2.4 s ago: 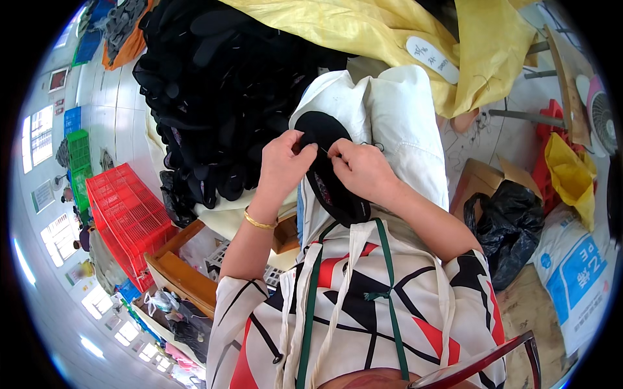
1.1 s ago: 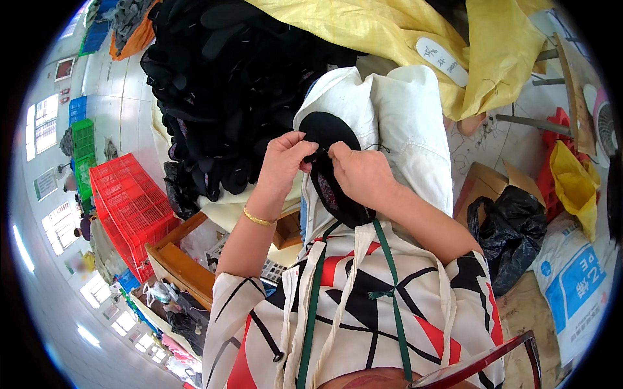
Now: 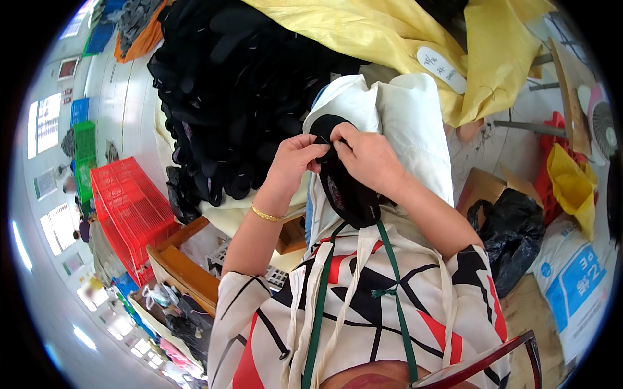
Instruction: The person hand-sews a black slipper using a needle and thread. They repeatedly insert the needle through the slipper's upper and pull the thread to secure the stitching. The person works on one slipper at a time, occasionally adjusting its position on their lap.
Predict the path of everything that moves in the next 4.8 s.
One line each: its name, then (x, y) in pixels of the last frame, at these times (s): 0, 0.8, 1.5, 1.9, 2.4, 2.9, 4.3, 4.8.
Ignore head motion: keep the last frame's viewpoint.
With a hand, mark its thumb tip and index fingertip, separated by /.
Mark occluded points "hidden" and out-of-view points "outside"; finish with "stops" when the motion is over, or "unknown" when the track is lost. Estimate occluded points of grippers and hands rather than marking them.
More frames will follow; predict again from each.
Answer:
black slipper: (343, 177) (346, 171) (348, 168) (341, 176) (350, 212) (355, 218) (362, 210) (362, 210)
needle with black thread: (331, 143) (467, 102) (352, 108) (338, 122) (368, 211) (389, 215) (429, 187) (472, 191)
left hand: (325, 146)/(326, 147) (327, 145)/(324, 148) (333, 161)/(329, 138) (327, 147)/(329, 130) (367, 179)/(377, 171) (383, 194)/(371, 193) (364, 180)/(365, 183) (375, 182)/(355, 181)
right hand: (342, 142)/(342, 139) (481, 93)/(480, 95) (350, 111)/(356, 113) (356, 112)/(357, 131) (379, 203)/(373, 214) (393, 216)/(393, 213) (437, 167)/(433, 169) (487, 175)/(483, 175)

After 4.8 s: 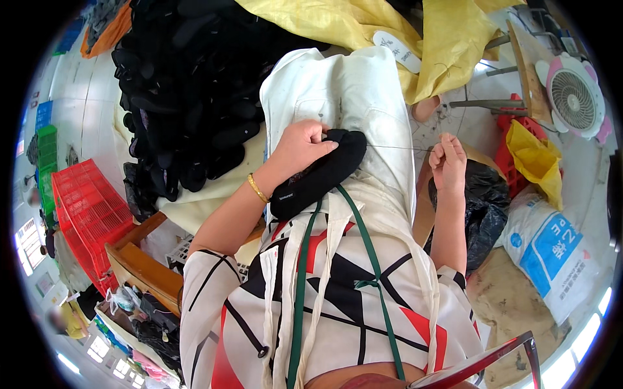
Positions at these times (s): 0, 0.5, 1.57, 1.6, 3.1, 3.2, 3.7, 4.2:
needle with black thread: (432, 150) (476, 247) (332, 144) (333, 144) (478, 116) (416, 110) (374, 121) (374, 121)
left hand: (331, 146)/(311, 146) (340, 135)/(329, 127) (329, 144)/(328, 148) (331, 145)/(330, 149) (340, 146)/(337, 145) (337, 143)/(334, 143) (333, 135)/(332, 137) (333, 130)/(332, 132)
right hand: (446, 135)/(441, 136) (516, 262)/(511, 244) (343, 147)/(342, 142) (342, 148)/(341, 142) (504, 97)/(498, 91) (426, 109)/(424, 105) (356, 174)/(371, 164) (350, 187)/(359, 178)

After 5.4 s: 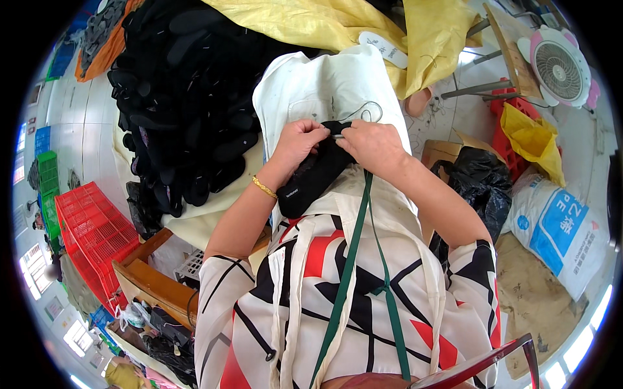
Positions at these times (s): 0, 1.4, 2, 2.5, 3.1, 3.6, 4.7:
black slipper: (315, 172) (316, 173) (317, 173) (315, 170) (321, 174) (332, 140) (360, 48)
needle with black thread: (367, 112) (367, 112) (367, 112) (367, 112) (367, 130) hidden hidden
small metal scissors: (339, 137) (336, 142) (333, 144) (329, 173) (345, 169) stops
left hand: (327, 130)/(327, 135) (322, 139)/(318, 139) (319, 143)/(317, 141) (310, 133)/(311, 133) (332, 154)/(319, 161) (332, 164)/(332, 155) (281, 135)/(283, 128)
right hand: (342, 143)/(353, 142) (343, 150)/(352, 149) (340, 151)/(349, 149) (338, 175)/(347, 170) (379, 146)/(376, 143) (454, 131)/(448, 125) (405, 47)/(391, 56)

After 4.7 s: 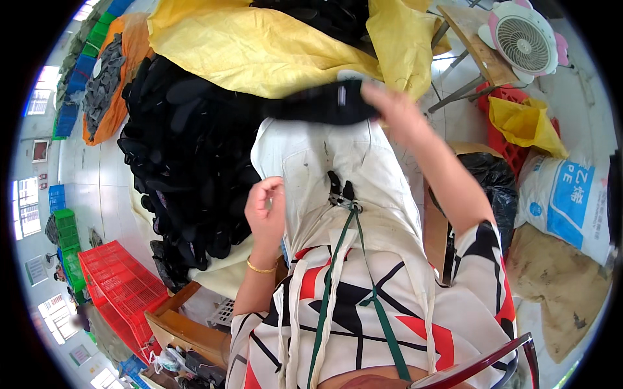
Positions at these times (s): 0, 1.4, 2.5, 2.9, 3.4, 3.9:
small metal scissors: (344, 202) (344, 202) (344, 202) (341, 204) (353, 197) (334, 184)
small black bow: (335, 183) (315, 163) (320, 171) (309, 168) (300, 175) (317, 180)
left hand: (279, 189)/(280, 183) (311, 170)/(308, 167) (314, 176)/(318, 173) (301, 173)/(307, 170) (292, 178)/(298, 180) (308, 183)/(312, 184)
right hand: (364, 88)/(357, 97) (339, 155)/(335, 182) (328, 175)/(331, 181) (343, 210)/(348, 200) (352, 196)/(356, 199) (332, 191)/(349, 192)

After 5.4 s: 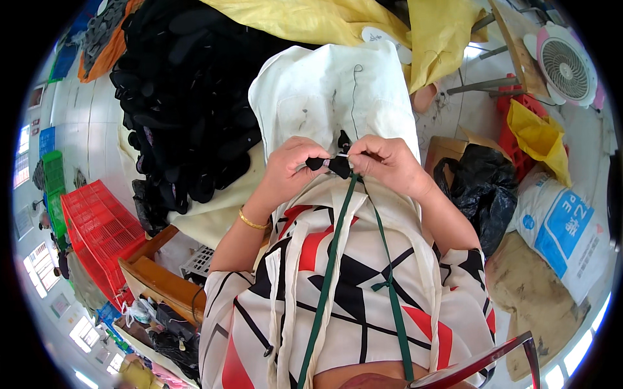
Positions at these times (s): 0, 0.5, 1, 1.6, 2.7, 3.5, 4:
needle with black thread: (343, 156) (337, 169) (338, 172) (340, 171) (462, 95) hidden hidden
small black bow: (328, 163) (330, 173) (330, 176) (335, 176) (313, 148) (342, 94) (338, 93)
left hand: (323, 168)/(326, 156) (323, 172)/(329, 164) (329, 178)/(329, 169) (332, 183)/(334, 172) (310, 151)/(303, 147) (250, 141)/(248, 141) (251, 146)/(249, 141)
right hand: (355, 159)/(351, 157) (355, 173)/(346, 168) (349, 175)/(341, 172) (341, 175)/(335, 164) (486, 75)/(480, 74) (349, 96)/(349, 91) (342, 92)/(346, 92)

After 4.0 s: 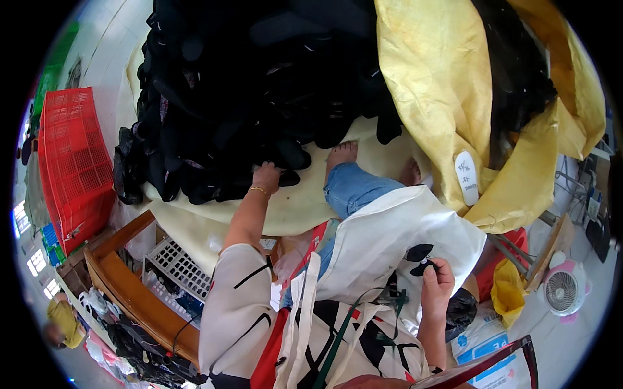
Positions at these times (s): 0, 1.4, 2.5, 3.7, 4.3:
black slipper: (277, 177) (384, 286) (378, 283) (381, 283) (374, 281)
needle with black thread: hidden (388, 298) (392, 285) stops
small black bow: (422, 261) (382, 298) (374, 296) stops
left hand: (276, 180)/(276, 171) (384, 291)/(388, 283) (381, 282)/(383, 280) (385, 284)/(385, 283) (385, 287)/(387, 281)
right hand: (428, 269)/(428, 262) (388, 301)/(392, 293) (397, 293)/(396, 287) (392, 290)/(393, 285) (396, 284)/(399, 278)

